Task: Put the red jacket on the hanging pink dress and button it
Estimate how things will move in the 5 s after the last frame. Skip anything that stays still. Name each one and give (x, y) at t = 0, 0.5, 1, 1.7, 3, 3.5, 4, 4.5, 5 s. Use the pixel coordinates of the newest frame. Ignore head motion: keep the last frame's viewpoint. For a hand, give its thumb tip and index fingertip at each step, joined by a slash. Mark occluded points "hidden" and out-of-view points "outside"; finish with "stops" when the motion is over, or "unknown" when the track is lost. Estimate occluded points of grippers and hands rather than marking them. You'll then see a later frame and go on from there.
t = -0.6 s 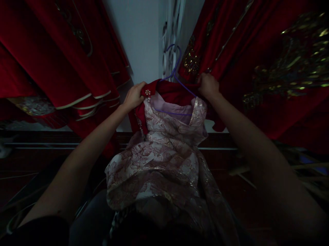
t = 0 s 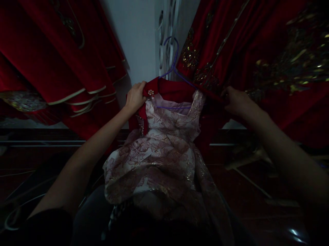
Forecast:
small red jacket: (171, 92) (169, 94) (169, 97) (169, 101) (168, 103) (167, 102) (166, 102) (166, 105) (166, 106)
left hand: (144, 96)/(149, 86) (145, 100)/(146, 90) (162, 104)/(159, 107) (166, 115)/(164, 107) (164, 114)/(166, 110) (167, 113)/(166, 113) (168, 112)/(169, 112) (164, 126)/(163, 124) (174, 136)/(174, 127)
right hand: (225, 107)/(220, 97) (199, 107)/(199, 96) (178, 105)/(181, 96) (175, 112)/(175, 105) (170, 110)/(172, 106) (171, 110)/(170, 106) (170, 110)/(170, 103) (175, 132)/(174, 130) (189, 121)/(191, 122)

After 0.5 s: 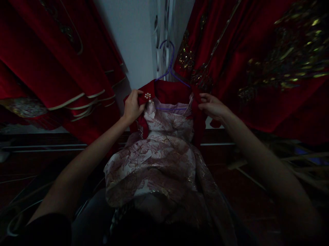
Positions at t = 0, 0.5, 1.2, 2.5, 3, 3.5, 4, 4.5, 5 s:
small red jacket: (168, 95) (168, 98) (168, 102) (166, 104) (166, 103) (165, 103) (165, 106) stops
left hand: (144, 102)/(144, 92) (160, 105)/(158, 108) (165, 116)/(163, 108) (163, 115)/(165, 111) (166, 114)/(165, 114) (167, 113)/(168, 113) (164, 127)/(163, 125) (174, 137)/(174, 128) (179, 142)/(180, 133)
right hand: (197, 107)/(197, 96) (176, 105)/(179, 96) (173, 112)/(173, 105) (169, 111)/(170, 107) (169, 110)/(168, 107) (168, 111)/(168, 104) (175, 132)/(174, 130) (188, 121)/(190, 122) (177, 131)/(174, 124)

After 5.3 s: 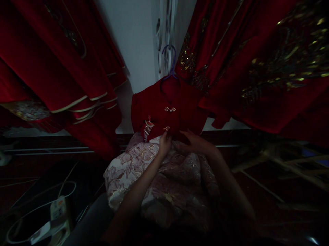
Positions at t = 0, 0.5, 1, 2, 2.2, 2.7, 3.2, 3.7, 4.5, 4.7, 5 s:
left hand: (172, 135)/(173, 133) (164, 131)/(165, 131) (170, 133)/(167, 128) (155, 130)/(148, 123) (153, 124)/(149, 121) (152, 122)/(150, 119) (152, 121)/(150, 119) (154, 124)/(152, 121) (162, 139)/(153, 130) (161, 139)/(153, 128) (157, 137)/(148, 128)
right hand: (179, 146)/(178, 133) (177, 135)/(182, 124) (190, 139)/(188, 139) (176, 129)/(180, 126) (173, 129)/(175, 128) (157, 121)/(155, 118) (155, 119)/(153, 116) (156, 119)/(155, 117) (169, 144)/(169, 142) (168, 145)/(169, 141) (166, 140)/(167, 135)

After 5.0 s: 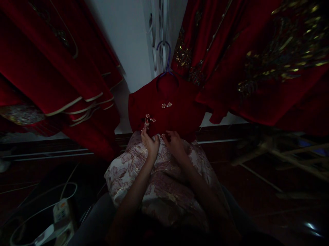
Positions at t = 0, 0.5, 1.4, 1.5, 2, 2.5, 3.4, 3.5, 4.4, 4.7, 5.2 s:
left hand: (155, 136)/(146, 127) (154, 135)/(144, 126) (154, 130)/(151, 127) (152, 131)/(151, 128) (151, 133)/(148, 130) (150, 132)/(148, 130) (149, 132)/(148, 129) stops
right hand: (165, 137)/(166, 133) (163, 139)/(164, 138) (165, 140)/(165, 137) (164, 140)/(165, 136) (152, 132)/(154, 127) (154, 131)/(154, 129) (154, 131)/(153, 131) (153, 130)/(153, 130) (151, 130)/(152, 129) (151, 129)/(152, 129) (154, 130)/(155, 128)

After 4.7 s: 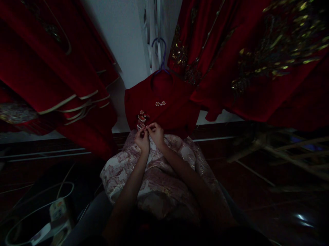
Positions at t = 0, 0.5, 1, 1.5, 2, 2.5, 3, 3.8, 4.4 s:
left hand: (146, 130)/(145, 127) (144, 131)/(142, 128) (147, 130)/(145, 127) (146, 130)/(145, 128) (146, 130)/(145, 129) (145, 129)/(149, 130) (145, 116)/(146, 115) (160, 106)/(160, 101) (162, 105)/(163, 104)
right hand: (148, 127)/(149, 127) (151, 128)/(152, 126) (154, 128)/(154, 125) (152, 128)/(150, 127) (151, 128)/(149, 126) (151, 126)/(152, 128) (152, 126)/(155, 131) stops

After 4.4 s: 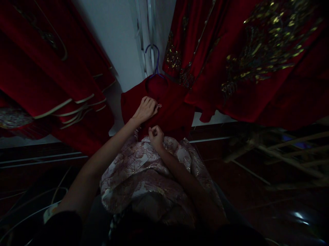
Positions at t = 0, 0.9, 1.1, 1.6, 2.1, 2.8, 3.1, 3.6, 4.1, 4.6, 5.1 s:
pink brocade dress: (155, 169) (155, 169) (155, 169) (155, 169) (155, 169) (153, 161) (156, 163) (153, 164) (155, 167) (154, 167) (150, 165)
small red jacket: (158, 109) (160, 105) (157, 95) (157, 95) (157, 102) (127, 132) stops
left hand: (157, 108)/(158, 106) (126, 97)/(123, 90) (118, 90)/(118, 83) (120, 88)/(119, 85) (122, 102)/(120, 104) (128, 93)/(130, 95) unknown
right hand: (150, 129)/(152, 134) (161, 92)/(174, 84) (181, 85)/(185, 81) (185, 85)/(187, 89) unknown

